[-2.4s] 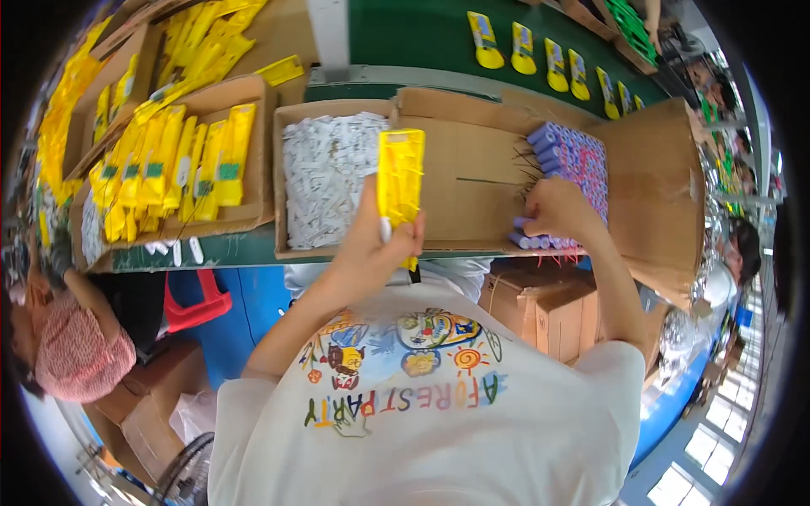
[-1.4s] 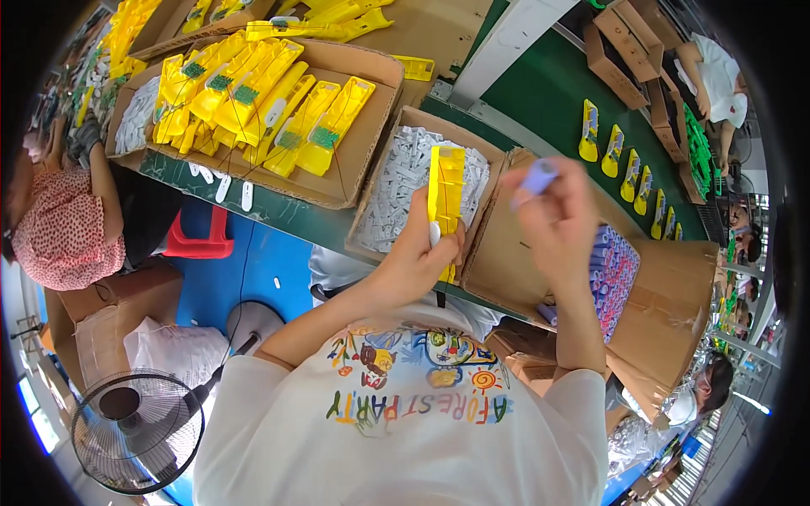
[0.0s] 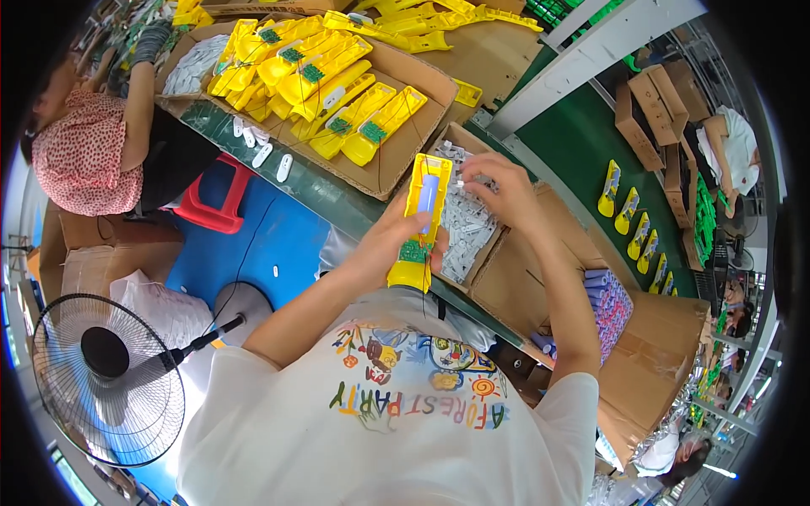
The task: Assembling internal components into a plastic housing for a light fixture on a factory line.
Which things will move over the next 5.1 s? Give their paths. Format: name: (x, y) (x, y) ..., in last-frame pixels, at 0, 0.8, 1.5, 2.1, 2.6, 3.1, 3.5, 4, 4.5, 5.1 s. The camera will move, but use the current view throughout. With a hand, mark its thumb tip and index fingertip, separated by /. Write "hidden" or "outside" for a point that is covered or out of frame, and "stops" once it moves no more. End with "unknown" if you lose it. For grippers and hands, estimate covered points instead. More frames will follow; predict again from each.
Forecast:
yellow plastic housing: (421, 221) (441, 225) (460, 242) (594, 171) (617, 196) stops
yellow plastic housing: (383, 125) (383, 125) (383, 125) (421, 139) (463, 158) (498, 218) (505, 231) (511, 268) (492, 235) (417, 194)
purple battery with wires: (428, 200) (449, 206) (468, 237) (610, 158) (619, 184) stops
purple battery with wires: hidden hidden hidden hidden hidden hidden hidden (595, 246) (513, 241) (422, 169)
small white plastic piece: hidden (470, 181) (484, 205) hidden hidden hidden hidden hidden hidden hidden
left hand: (426, 215)/(437, 199) (453, 226)/(450, 198) (464, 252)/(453, 207) (431, 127)/(407, 92) (484, 173)/(477, 147) (492, 231)/(498, 204) (499, 240)/(503, 224) (505, 287)/(515, 253) (487, 258)/(491, 216) (433, 220)/(423, 177)
right hand: (469, 191)/(469, 180) (486, 184)/(490, 164) (488, 196)/(479, 201) (626, 141)/(611, 137) (512, 190)/(519, 149) (511, 231)/(517, 225) (492, 269)/(499, 264) (588, 262)/(589, 255) (511, 259)/(518, 259) (460, 193)/(455, 180)

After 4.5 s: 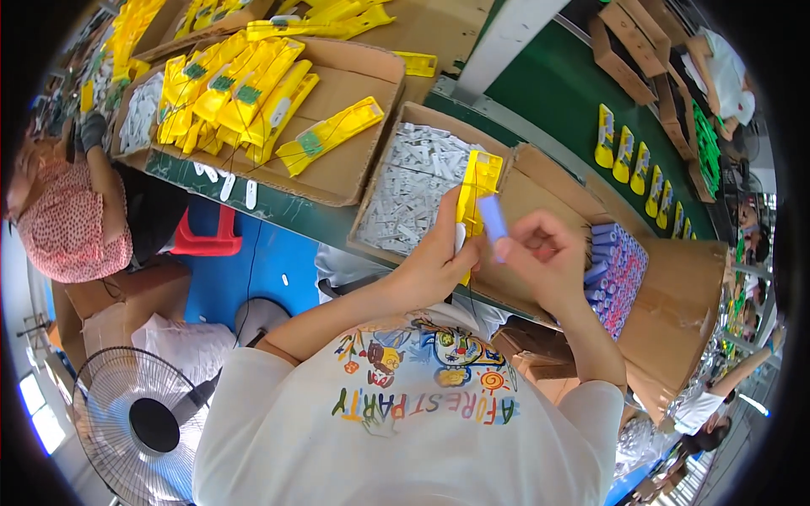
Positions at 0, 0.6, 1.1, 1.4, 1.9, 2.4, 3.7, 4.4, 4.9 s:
yellow plastic housing: (475, 215) (385, 193) (422, 211) (419, 209) (444, 215) (592, 113) (612, 142) stops
yellow plastic housing: (329, 135) (329, 135) (329, 135) (329, 135) (329, 135) (329, 135) (495, 216) (491, 224) (498, 234)
purple battery with wires: (494, 224) (377, 172) (420, 194) (418, 192) (450, 208) (614, 102) (615, 134) stops
small white plastic piece: hidden hidden (459, 151) (458, 150) (461, 168) hidden hidden hidden hidden
left hand: (475, 240)/(471, 193) (405, 214)/(387, 168) (432, 216)/(427, 190) (426, 210)/(424, 190) (451, 225)/(447, 198) (299, 150)/(304, 115) (497, 228)/(507, 196) (486, 226)/(499, 208) (498, 258)/(507, 234)
right hand: (498, 240)/(507, 238) (436, 172)/(427, 160) (467, 149)/(458, 146) (462, 160)/(451, 153) (473, 170)/(484, 133) (620, 86)/(617, 84) (511, 234)/(512, 227) (507, 241)/(516, 243) (596, 274)/(592, 268)

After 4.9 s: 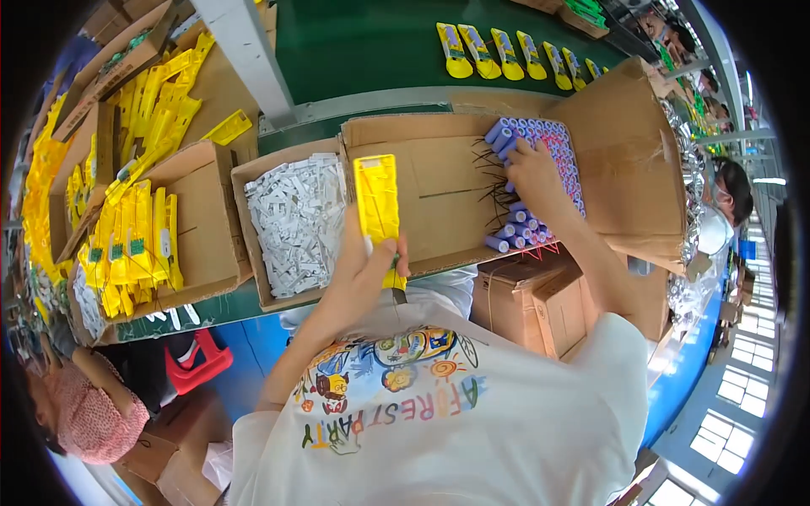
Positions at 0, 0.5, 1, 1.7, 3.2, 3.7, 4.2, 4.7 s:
yellow plastic housing: (378, 219) (393, 217) (380, 209) (323, 246) hidden (438, 50) stops
yellow plastic housing: hidden hidden hidden hidden (201, 222) (286, 189) (300, 205) (345, 205)
purple battery with wires: hidden (418, 210) (396, 182) (329, 216) hidden (436, 40) stops
left hand: (389, 242)/(385, 214) (403, 244)/(380, 200) (378, 244)/(358, 204) (311, 270)/(302, 231) (205, 235)/(186, 229) (298, 228)/(296, 184) (307, 219)/(300, 180) (340, 231)/(342, 196)
right hand: (524, 178)/(518, 175) (395, 226)/(415, 234) (330, 204)/(373, 202) (308, 190)/(304, 185) (391, 65)/(380, 60) (359, 233)/(328, 246) (357, 226)/(345, 226) (357, 207)/(365, 194)

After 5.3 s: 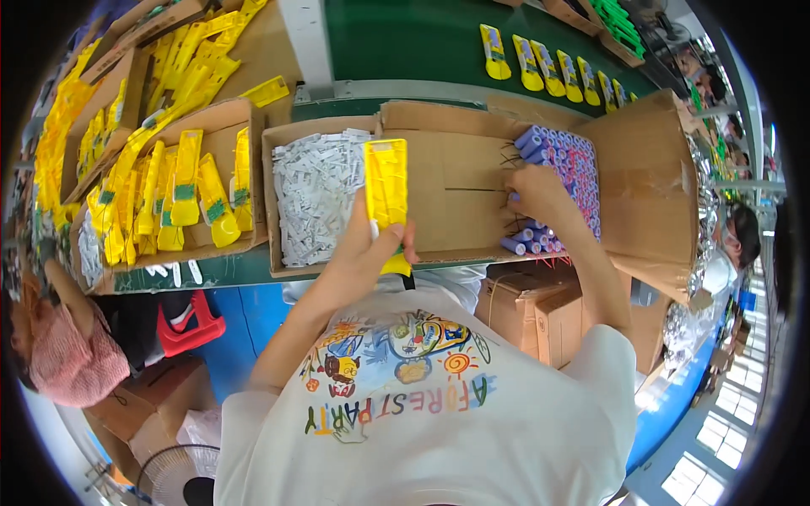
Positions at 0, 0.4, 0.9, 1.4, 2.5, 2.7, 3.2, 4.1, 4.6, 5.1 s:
yellow plastic housing: (387, 205) (396, 206) (380, 198) (275, 242) (359, 230) (364, 223) (484, 57) stops
yellow plastic housing: (186, 177) (186, 177) (186, 177) (186, 177) (186, 177) (186, 177) (172, 179) (370, 190) (408, 210) (409, 213)
yellow plastic housing: (216, 200) (216, 200) (216, 200) (216, 200) (216, 200) (216, 200) (213, 174) (236, 132) stops
purple battery with wires: hidden (423, 191) (396, 188) (278, 221) (368, 208) (375, 199) (482, 46) stops
left hand: (399, 226)/(396, 198) (410, 222)/(403, 187) (393, 221)/(380, 182) (305, 244)/(290, 212) (363, 235)/(374, 201) (370, 231)/(373, 190) (223, 212)/(199, 202) (375, 206)/(366, 176) (409, 231)/(411, 198) (415, 231)/(416, 199)
right hand: (522, 196)/(514, 187) (444, 196)/(445, 200) (393, 204)/(416, 211) (326, 177)/(317, 172) (354, 169)/(353, 157) (367, 154)/(363, 153) (467, 4)/outside (392, 233)/(398, 228) (541, 180)/(539, 177) (472, 172)/(467, 142)

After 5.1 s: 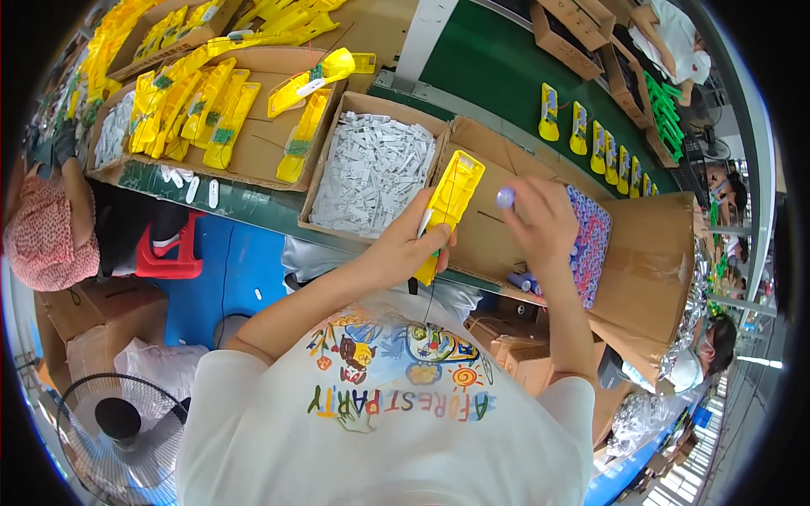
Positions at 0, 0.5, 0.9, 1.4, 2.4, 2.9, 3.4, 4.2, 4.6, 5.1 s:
yellow plastic housing: (447, 215) (370, 188) (306, 187) (370, 192) (551, 85) (544, 102) stops
yellow plastic housing: (310, 82) (310, 82) (310, 82) (310, 82) (312, 84) (339, 79) (393, 160) (449, 182) (456, 204) (442, 198)
purple battery with wires: (506, 199) (370, 166) (297, 165) (368, 173) (559, 71) (546, 92) stops
purple battery with wires: hidden hidden hidden hidden hidden hidden hidden (559, 224) (540, 207) (461, 193)
left hand: (446, 232)/(455, 206) (386, 212)/(390, 185) (304, 188)/(323, 171) (377, 199)/(376, 181) (271, 108)/(285, 104) (315, 65)/(325, 57) (411, 175)/(397, 134) (445, 203)/(439, 171) (448, 229)/(455, 191) (436, 222)/(440, 183)
right hand: (508, 202)/(516, 174) (409, 195)/(379, 165) (384, 173)/(374, 168) (390, 146)/(390, 126) (565, 59)/(563, 58) (440, 134)/(427, 94) (431, 182)/(429, 176) (448, 220)/(458, 214) (541, 214)/(544, 202) (465, 192)/(479, 190)

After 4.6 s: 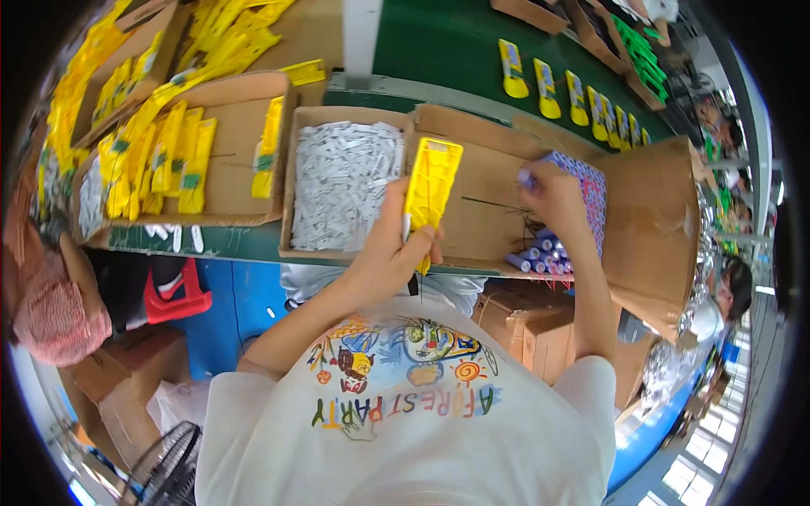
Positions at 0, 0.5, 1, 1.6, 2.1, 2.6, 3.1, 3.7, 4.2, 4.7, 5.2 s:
yellow plastic housing: (429, 202) (415, 198) (296, 204) (324, 219) (337, 214) (404, 185) (461, 123) (514, 72) stops
yellow plastic housing: (267, 147) (267, 147) (267, 147) (267, 147) (267, 147) (267, 147) (232, 140) (358, 188) (396, 186) (416, 215) (381, 203)
purple battery with wires: (526, 178) (432, 190) (280, 188) (313, 198) (328, 194) (412, 162) (466, 107) (514, 62) stops
purple battery with wires: hidden hidden hidden hidden hidden hidden hidden hidden hidden (524, 184) (385, 191)
small white plastic piece: hidden hidden hidden (344, 142) (332, 154) hidden hidden hidden hidden hidden hidden
left hand: (427, 228)/(427, 187) (414, 222)/(410, 181) (322, 215)/(312, 191) (321, 218)/(331, 201) (342, 216)/(342, 197) (347, 191)/(347, 174) (257, 142)/(236, 123) (367, 220)/(355, 164) (392, 200)/(394, 175) (427, 236)/(420, 191) (389, 229)/(370, 172)
right hand: (528, 185)/(529, 173) (437, 187)/(452, 181) (343, 167)/(347, 161) (351, 144)/(338, 129) (350, 146)/(357, 142) (428, 102)/(416, 94) (476, 39)/(471, 30) (389, 189)/(388, 173) (405, 214)/(415, 214) (541, 206)/(542, 214) (381, 215)/(402, 235)

